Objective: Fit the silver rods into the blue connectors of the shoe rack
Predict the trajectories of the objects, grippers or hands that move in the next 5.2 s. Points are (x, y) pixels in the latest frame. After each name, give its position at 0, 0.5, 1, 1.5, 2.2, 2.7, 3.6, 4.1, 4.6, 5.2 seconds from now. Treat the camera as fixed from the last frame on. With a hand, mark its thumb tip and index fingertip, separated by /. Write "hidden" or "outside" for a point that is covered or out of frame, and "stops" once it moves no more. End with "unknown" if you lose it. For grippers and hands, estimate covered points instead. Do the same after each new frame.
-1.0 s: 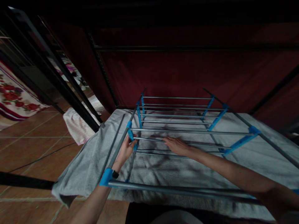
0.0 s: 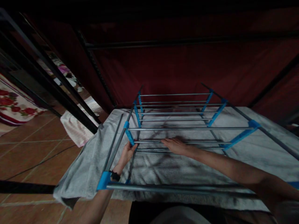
left hand: (137, 144)/(136, 143) (137, 144)/(137, 142) (137, 144)/(137, 142) (137, 144)/(137, 142) (136, 144)/(137, 142) (136, 144)/(136, 141) (138, 145)/(135, 141) (132, 148)/(133, 146) (132, 149)/(134, 147) (137, 151)/(136, 148)
right hand: (166, 146)/(163, 146) (165, 146)/(162, 146) (166, 146)/(162, 147) (166, 147)/(161, 147) (164, 146)/(164, 148) (164, 146)/(162, 147) (170, 156)/(162, 157) (170, 156)/(169, 152) (170, 152)/(168, 152) (170, 152)/(169, 152)

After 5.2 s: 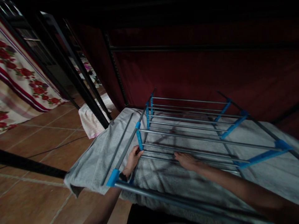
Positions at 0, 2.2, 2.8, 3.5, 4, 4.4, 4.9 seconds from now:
right hand: (177, 159)/(175, 159) (174, 156)/(173, 156) (177, 157)/(176, 155) (177, 157)/(175, 155) (177, 157)/(175, 155) (176, 169)/(171, 167) (178, 169)/(173, 166)

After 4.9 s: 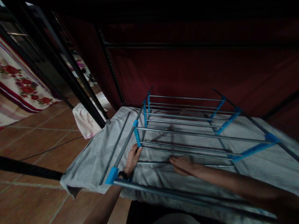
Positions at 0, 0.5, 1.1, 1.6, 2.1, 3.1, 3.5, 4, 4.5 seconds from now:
silver metal rod: (185, 164) (185, 159) (183, 156) (189, 150) (187, 148) (181, 152) (182, 155) (182, 156) (181, 157)
right hand: (176, 166)/(171, 163) (177, 161)/(176, 163) (181, 157)/(178, 158) (187, 151)/(183, 152) (188, 148)/(183, 148) (182, 155)/(177, 152) (182, 156)/(176, 153) (183, 159)/(177, 156) (182, 158)/(177, 156)

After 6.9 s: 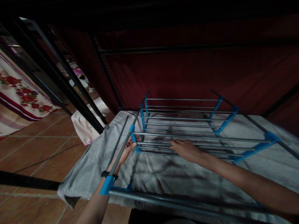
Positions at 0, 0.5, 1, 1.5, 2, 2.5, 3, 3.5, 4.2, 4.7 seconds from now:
silver metal rod: (188, 146) (189, 147) (189, 145) (188, 146) (188, 146) (182, 143) (188, 143) stops
left hand: (137, 143)/(138, 139) (137, 143)/(137, 140) (139, 142)/(139, 140) (138, 142)/(139, 139) (139, 143)/(140, 139) (139, 142)/(138, 139) (117, 129)/(122, 125) (137, 125)/(140, 125) stops
right hand: (172, 148)/(173, 148) (163, 148)/(159, 146) (154, 146)/(145, 141) (153, 145)/(143, 140) (153, 145)/(143, 140) (182, 165)/(173, 159) (198, 151)/(186, 145) (180, 139)/(177, 138) (181, 138)/(176, 137) (181, 138)/(176, 136)

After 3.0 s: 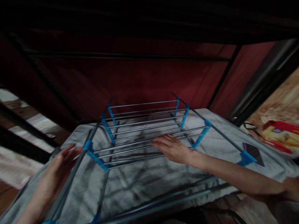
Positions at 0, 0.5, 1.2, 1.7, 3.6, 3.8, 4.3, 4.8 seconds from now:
shoe rack frame with blue connectors: (152, 139) (157, 137) (158, 139) (158, 139) (153, 139) (153, 137) (150, 139) (148, 139)
left hand: (66, 152)/(76, 145) (96, 139)/(101, 139) (97, 140)/(101, 140) (97, 139)/(101, 140) (179, 170)/(183, 167) (181, 163)/(185, 158) (182, 158)/(184, 157) (187, 153)/(190, 152)
right hand: (162, 149)/(152, 147) (147, 142)/(145, 143) (148, 142)/(145, 141) (148, 142)/(144, 140) (222, 133)/(216, 133) (221, 133)/(216, 130) (206, 146)/(201, 144) (197, 151)/(194, 147)

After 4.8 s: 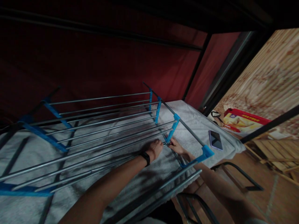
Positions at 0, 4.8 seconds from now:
left hand: (159, 150)/(163, 148) (153, 153)/(158, 148)

